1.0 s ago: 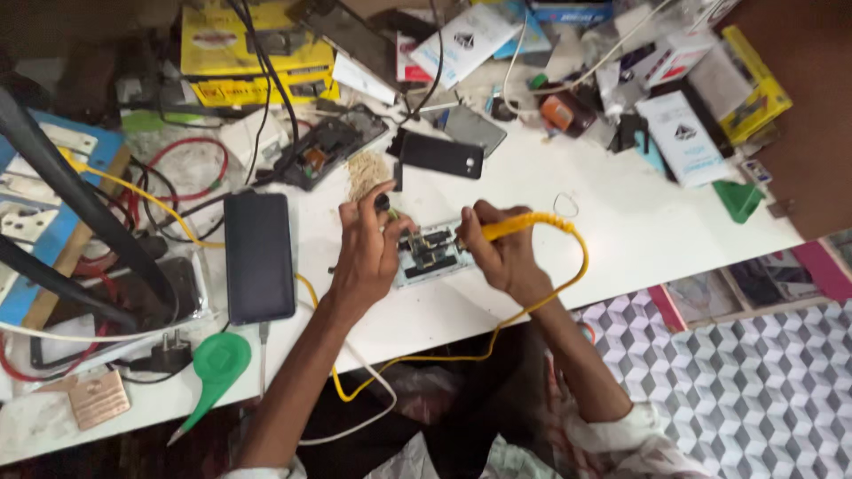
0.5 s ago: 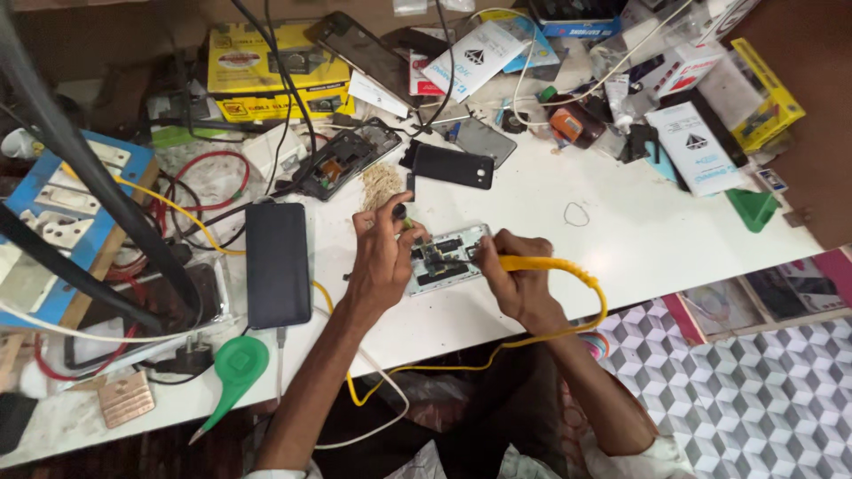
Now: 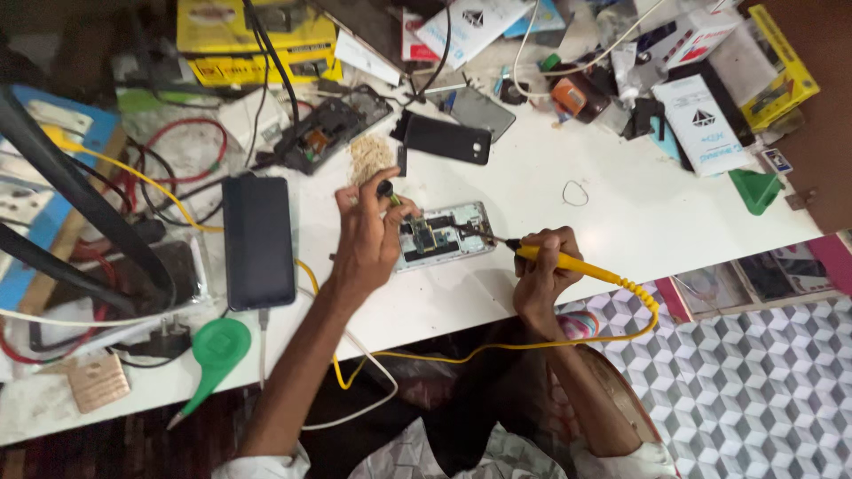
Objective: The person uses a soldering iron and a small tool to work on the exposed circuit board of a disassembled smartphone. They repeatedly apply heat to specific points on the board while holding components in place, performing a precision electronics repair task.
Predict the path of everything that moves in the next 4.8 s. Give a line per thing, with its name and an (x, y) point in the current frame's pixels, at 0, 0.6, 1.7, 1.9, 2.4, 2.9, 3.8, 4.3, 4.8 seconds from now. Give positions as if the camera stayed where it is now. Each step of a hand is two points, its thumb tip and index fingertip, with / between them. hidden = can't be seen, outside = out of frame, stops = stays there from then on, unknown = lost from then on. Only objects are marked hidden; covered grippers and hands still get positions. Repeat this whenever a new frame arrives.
yellow soldering iron: (559, 259) (559, 258) (532, 255) (531, 255) (528, 255) (530, 260) stops
left hand: (403, 207)/(402, 173) (400, 194)/(386, 152) (403, 201)/(392, 158) stops
right hand: (551, 233)/(533, 245) (555, 237)/(540, 235) (518, 232)/(517, 246) (515, 233)/(513, 246) (515, 231)/(514, 248) (514, 236)/(513, 253) (524, 237)/(520, 250) stops

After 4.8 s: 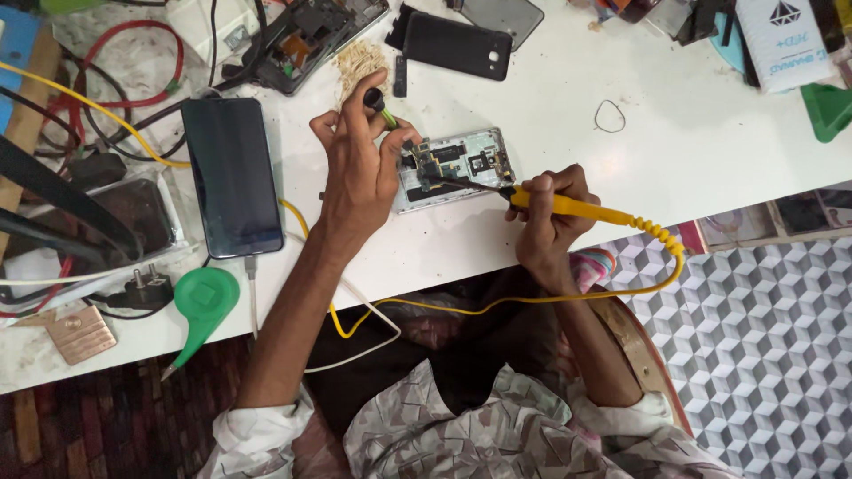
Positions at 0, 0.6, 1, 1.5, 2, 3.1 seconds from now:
yellow soldering iron: (556, 204) (564, 208) (583, 211) (585, 213) (584, 206) (553, 203)
right hand: (545, 176)/(536, 191) (552, 177)/(545, 193) (587, 183)/(568, 200) (589, 185)/(571, 198) (585, 176)/(569, 193) (546, 175)/(537, 192)

